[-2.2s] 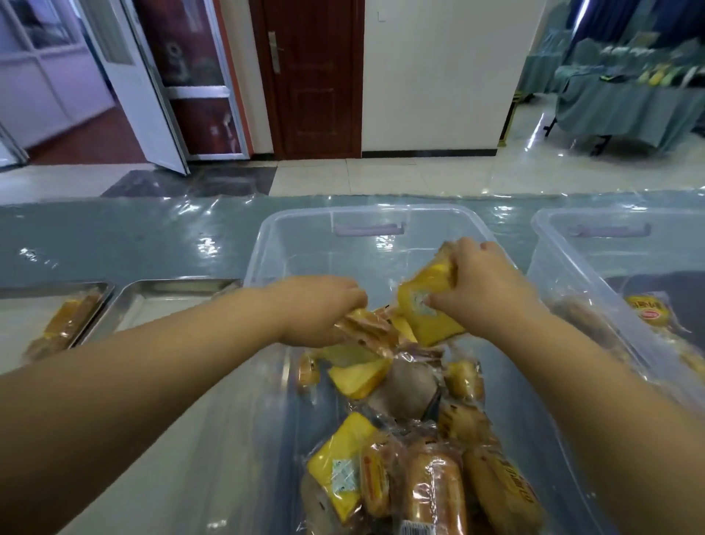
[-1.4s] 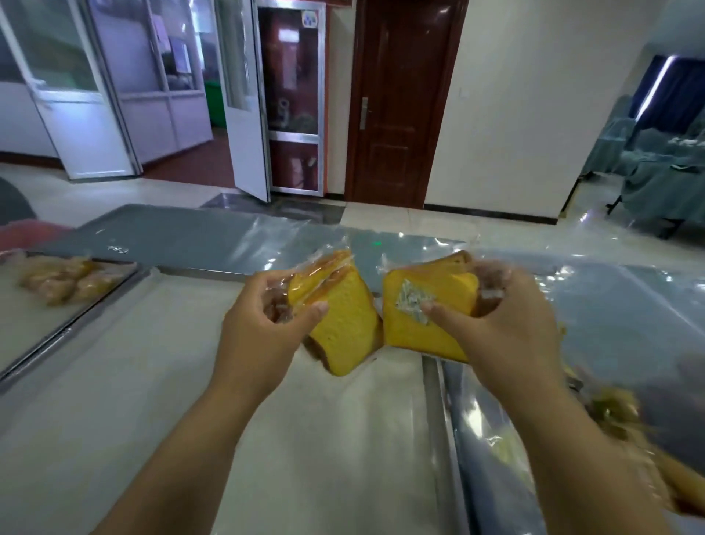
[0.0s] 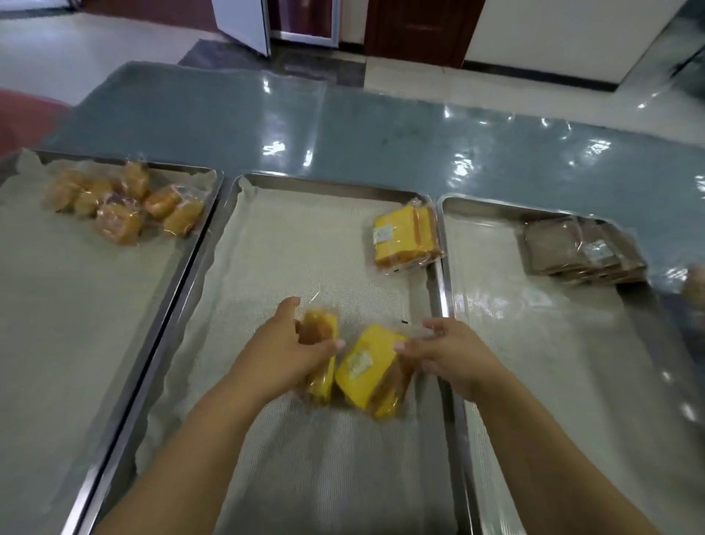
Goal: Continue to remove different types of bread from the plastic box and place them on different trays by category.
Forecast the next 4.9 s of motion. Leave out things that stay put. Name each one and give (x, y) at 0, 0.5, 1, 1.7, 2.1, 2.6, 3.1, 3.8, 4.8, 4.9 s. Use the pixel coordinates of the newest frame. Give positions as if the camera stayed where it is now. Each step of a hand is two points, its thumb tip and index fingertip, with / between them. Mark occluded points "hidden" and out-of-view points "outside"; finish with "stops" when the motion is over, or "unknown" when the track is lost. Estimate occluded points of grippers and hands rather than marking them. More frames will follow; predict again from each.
wrapped yellow toast slices: (319, 353) (339, 349) (335, 226) (343, 224) stops
wrapped yellow toast slices: (377, 370) (384, 356) (370, 227) (379, 231) stops
left hand: (342, 341)/(303, 296) (351, 352)/(349, 327) (332, 216)/(326, 197) (329, 243)/(328, 239) (365, 301)/(360, 300) (649, 440)/(627, 428) outside outside outside outside
right hand: (389, 352)/(410, 332) (366, 358)/(386, 329) (352, 216)/(362, 216) (410, 241)/(418, 240) (470, 322)/(471, 298) outside outside outside outside outside

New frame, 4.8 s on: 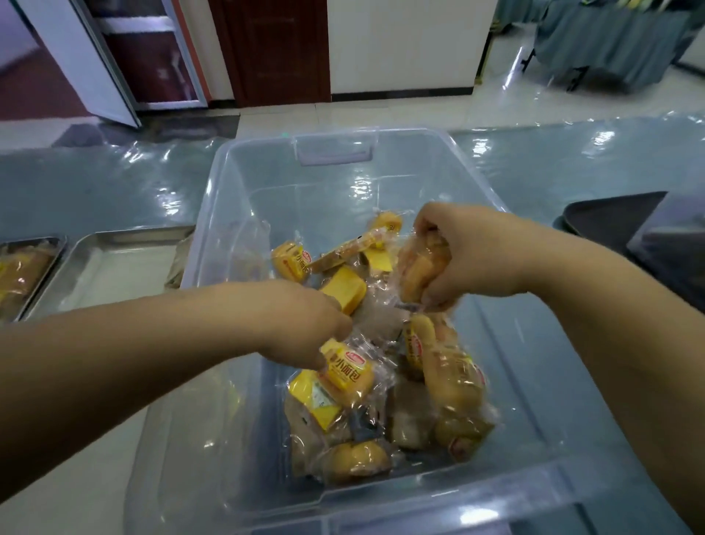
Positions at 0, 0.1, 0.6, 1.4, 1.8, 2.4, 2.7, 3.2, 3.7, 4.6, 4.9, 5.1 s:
wrapped orange bread rolls: (422, 268) (428, 261) (432, 266) (428, 266) (426, 266) (390, 201) (240, 200) outside outside outside outside outside
mini buns in yellow wrappers: (348, 372) (352, 372) (339, 395) (395, 396) (380, 386) (263, 252) outside outside outside outside outside outside
left hand: (327, 368)/(348, 335) (326, 377)/(362, 332) (324, 403)/(357, 361) (364, 395)/(437, 365) (347, 385)/(409, 352) (287, 306)/(278, 200) (46, 304)/outside outside outside outside outside outside
right hand: (421, 303)/(413, 241) (434, 285)/(424, 231) (438, 286)/(421, 230) (440, 291)/(426, 240) (436, 294)/(426, 239) (361, 242)/(380, 175) (167, 256)/(209, 151) outside outside outside outside outside

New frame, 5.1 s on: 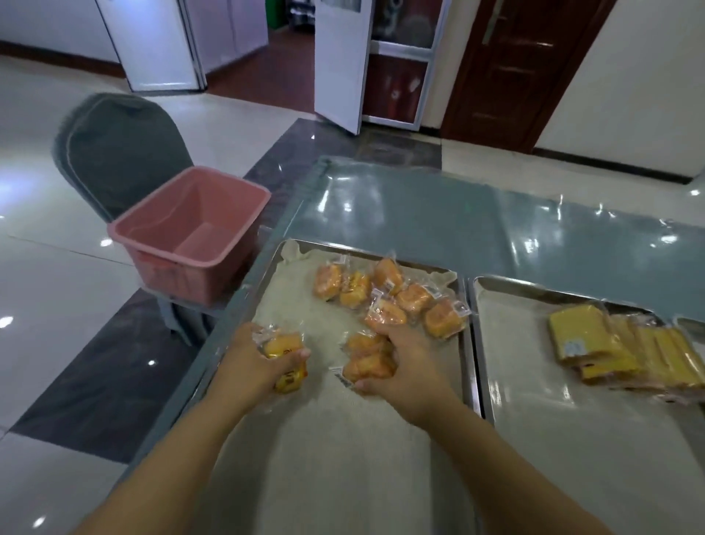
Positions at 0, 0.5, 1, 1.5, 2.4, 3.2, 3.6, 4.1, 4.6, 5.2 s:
wrapped orange bread rolls: (368, 357) (345, 299) (361, 307) (383, 324) stops
mini buns in yellow wrappers: (285, 361) (301, 299) (297, 300) (297, 305) stops
left hand: (309, 352)/(273, 329) (319, 299)/(295, 277) (300, 297)/(274, 276) (341, 356)/(326, 347) outside outside outside outside outside outside
right hand: (352, 386)/(367, 325) (340, 312)/(356, 271) (354, 316)/(397, 278) (466, 383)/(478, 369) outside outside outside outside outside outside

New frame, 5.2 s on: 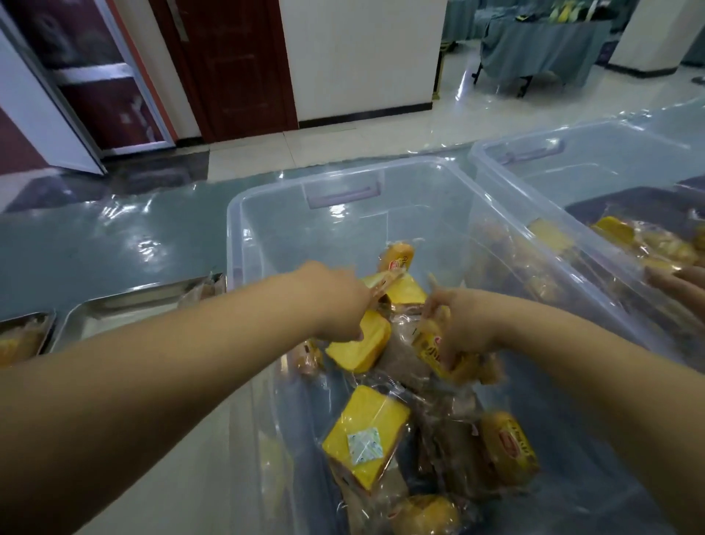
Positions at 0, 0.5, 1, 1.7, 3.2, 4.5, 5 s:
single wrapped yellow toast slice: (361, 342) (361, 342) (348, 331) (356, 253) outside outside outside
mini buns in yellow wrappers: (443, 347) (454, 337) (471, 345) (456, 281) outside outside outside
left hand: (365, 330)/(353, 307) (373, 312)/(393, 299) (387, 384)/(383, 326) (359, 254)/(343, 238) outside outside outside
right hand: (442, 366)/(420, 314) (459, 358)/(430, 309) (468, 354)/(448, 313) (448, 293)/(446, 249) outside outside outside

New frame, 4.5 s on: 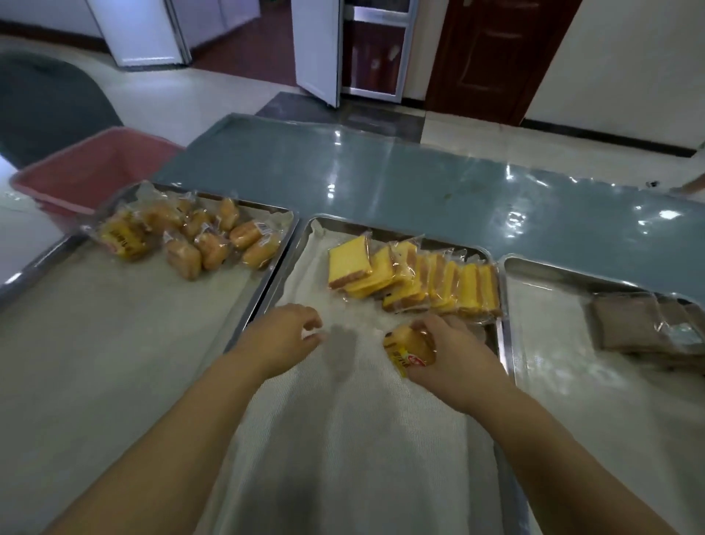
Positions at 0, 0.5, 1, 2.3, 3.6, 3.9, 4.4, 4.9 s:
mini buns in yellow wrappers: (409, 347) (205, 298) (148, 267) (211, 374) hidden hidden hidden hidden
left hand: (325, 331)/(323, 320) (165, 339)/(162, 338) (117, 309)/(121, 309) (445, 526)/(432, 479) outside outside outside outside
right hand: (399, 364)/(408, 318) (242, 319)/(251, 275) (206, 289)/(202, 254) outside/(600, 514) outside outside outside outside

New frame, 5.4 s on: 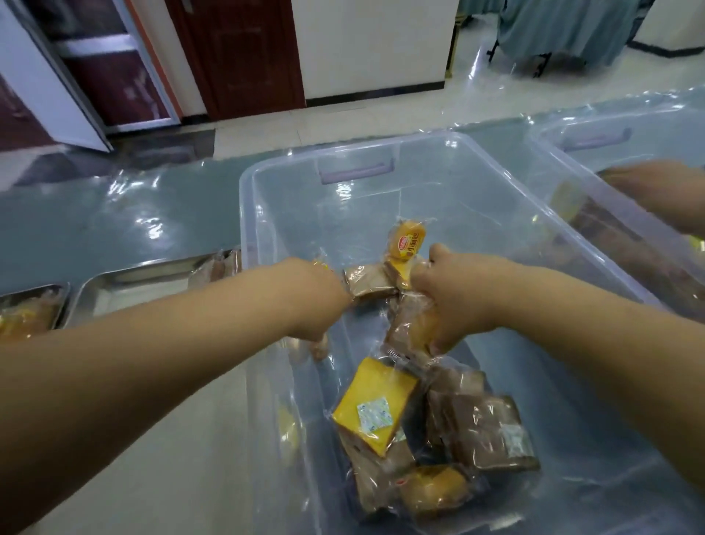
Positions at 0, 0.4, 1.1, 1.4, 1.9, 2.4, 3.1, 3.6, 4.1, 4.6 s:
mini buns in yellow wrappers: (419, 329) (458, 332) (452, 315) (446, 314) (451, 324) (458, 301) outside outside outside outside
mini buns in yellow wrappers: hidden (323, 278) (318, 307) (319, 293) (319, 317) (323, 292) outside outside outside outside
left hand: (323, 342)/(332, 310) (309, 374)/(330, 346) (332, 322)/(338, 293) (320, 302)/(337, 275) (341, 332)/(326, 298) (336, 313)/(335, 269) outside outside outside outside
right hand: (431, 356)/(419, 291) (453, 352)/(430, 287) (442, 342)/(433, 283) (441, 338)/(431, 285) (442, 354)/(431, 295) (436, 316)/(445, 274) outside/(61, 313) outside outside outside

